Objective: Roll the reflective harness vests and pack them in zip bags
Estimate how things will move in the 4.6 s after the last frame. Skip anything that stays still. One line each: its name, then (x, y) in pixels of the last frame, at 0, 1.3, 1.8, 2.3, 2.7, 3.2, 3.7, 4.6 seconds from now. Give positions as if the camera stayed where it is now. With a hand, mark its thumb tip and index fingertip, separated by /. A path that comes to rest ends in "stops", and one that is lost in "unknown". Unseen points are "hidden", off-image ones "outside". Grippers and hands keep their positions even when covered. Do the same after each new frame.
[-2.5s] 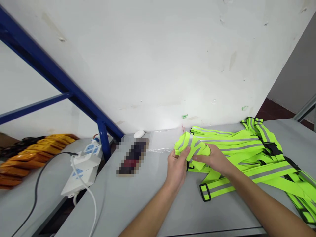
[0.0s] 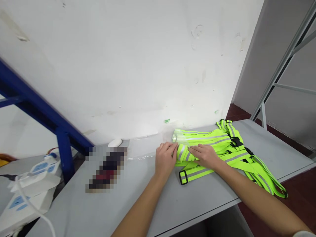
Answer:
rolled neon reflective vest: (186, 153) (193, 155) (191, 153) (188, 157) (184, 161) (187, 154) (191, 153) (191, 152)
clear zip bag: (184, 138) (180, 140) (179, 139) (180, 143) (180, 137) (186, 127) (184, 138) (181, 140)
left hand: (175, 146)/(178, 144) (189, 162)/(185, 150) (184, 155)/(179, 145) (173, 156)/(174, 145) (174, 151)/(180, 150) (183, 155)/(181, 144) (179, 147)/(182, 149) (183, 154)/(183, 162)
right hand: (192, 157)/(188, 151) (193, 162)/(191, 149) (189, 160)/(185, 153) (197, 158)/(188, 155) (196, 160)/(184, 161) (193, 158)/(187, 151) (191, 158)/(190, 147) (194, 153)/(188, 147)

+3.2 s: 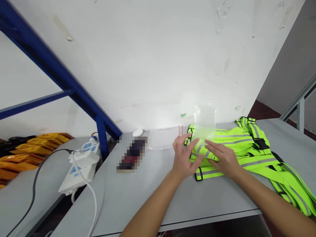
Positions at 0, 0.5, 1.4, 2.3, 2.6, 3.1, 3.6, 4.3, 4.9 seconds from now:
rolled neon reflective vest: (203, 151) (208, 150) (207, 149) (201, 149) (200, 139) (199, 146) (203, 153) (206, 150) (203, 159)
clear zip bag: (204, 123) (201, 134) (198, 136) (197, 137) (200, 135) (199, 146) (203, 155) (205, 149) (203, 156)
left hand: (200, 152)/(198, 140) (196, 143)/(198, 145) (199, 150)/(199, 158) (200, 143)/(209, 144) (203, 145)/(208, 147) (211, 156)/(213, 162) (201, 167)/(203, 139) (200, 146)/(200, 137) (195, 139)/(199, 137)
right hand: (210, 156)/(203, 147) (208, 155)/(207, 143) (211, 151)/(205, 143) (204, 161)/(202, 155) (204, 155)/(201, 151) (211, 151)/(205, 149) (210, 153)/(209, 156) (210, 152)/(210, 143) (203, 151)/(202, 144)

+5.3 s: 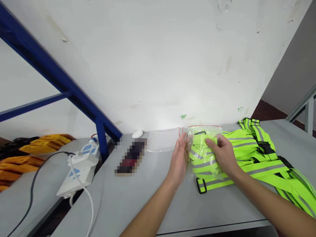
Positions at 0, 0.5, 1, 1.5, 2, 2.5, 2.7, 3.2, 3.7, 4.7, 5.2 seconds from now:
rolled neon reflective vest: (203, 155) (200, 167) (197, 168) (198, 164) (201, 165) stops
clear zip bag: (204, 151) (199, 163) (197, 164) (198, 161) (201, 163) (203, 164) (205, 164) (202, 163) stops
left hand: (181, 138)/(187, 133) (192, 142)/(197, 145) (192, 145)/(195, 145) (193, 147)/(197, 145) (199, 151)/(198, 149) (206, 159)/(202, 152) (212, 167)/(204, 151) (214, 171)/(205, 149) (214, 174)/(206, 149) (205, 156)/(203, 148) (196, 150)/(199, 151)
right hand: (207, 140)/(217, 149) (198, 152)/(198, 147) (197, 158)/(199, 150) (212, 145)/(212, 147) (211, 152)/(211, 149) (209, 155)/(211, 146) (210, 156)/(212, 151) (208, 162)/(207, 160) (204, 168)/(204, 168) (206, 150)/(210, 153) (203, 152)/(206, 152)

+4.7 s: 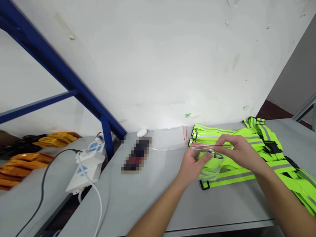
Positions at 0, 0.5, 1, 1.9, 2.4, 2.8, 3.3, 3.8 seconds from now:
left hand: (213, 154)/(209, 146) (204, 148)/(206, 149) (200, 146)/(202, 147) (198, 145)/(200, 146) (204, 148)/(205, 149) (205, 150)/(205, 148) (206, 151)/(207, 150) (196, 145)/(198, 148)
right hand: (214, 148)/(217, 151) (211, 150)/(213, 151) (214, 149)/(216, 148) (216, 150)/(219, 152) (213, 151)/(215, 152) (210, 153)/(213, 154) (210, 153)/(211, 155) (213, 149)/(217, 153)

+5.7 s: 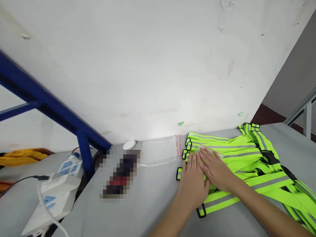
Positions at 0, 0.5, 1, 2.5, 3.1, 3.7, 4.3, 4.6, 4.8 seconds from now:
rolled neon reflective vest: (204, 170) (208, 183) (213, 191) (215, 140) (218, 133) stops
clear zip bag: (204, 168) (209, 180) (214, 188) (215, 139) (219, 133) stops
neon harness vest with black buckle: (267, 184) (267, 184) (267, 184) (267, 184) (267, 184) (267, 184) (296, 180) (295, 181) (297, 178)
left hand: (207, 175)/(200, 154) (218, 197)/(203, 167) (215, 158)/(214, 150) (221, 141)/(213, 129) (229, 138)/(218, 126) (267, 162)/(272, 151) (266, 158)/(271, 150) stops
right hand: (200, 166)/(197, 153) (206, 182)/(200, 164) (225, 218)/(219, 187) (217, 145)/(212, 131) (239, 146)/(233, 131) (307, 182)/(303, 177) (307, 165)/(305, 170) (293, 161)/(293, 165) (295, 158)/(294, 163)

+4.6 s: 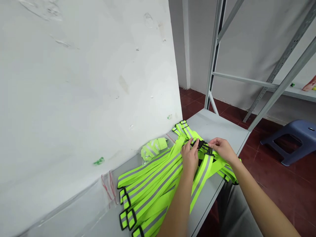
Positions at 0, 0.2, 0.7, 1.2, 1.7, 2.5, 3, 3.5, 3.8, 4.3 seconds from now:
neon harness vest with black buckle: (206, 163) (207, 160) (207, 157) (207, 160) (207, 156) (207, 153) (206, 148) (202, 151) stops
left hand: (195, 148)/(199, 139) (196, 148)/(199, 139) (200, 149)/(206, 142) (190, 137)/(187, 130) unknown
right hand: (207, 144)/(210, 145) (207, 142)/(209, 143) (206, 141)/(208, 144) (222, 154)/(223, 150) (232, 159)/(233, 155) (238, 157)/(238, 154) (240, 155)/(239, 152) (237, 159)/(237, 156) (234, 157)/(234, 155) (238, 159)/(234, 159)

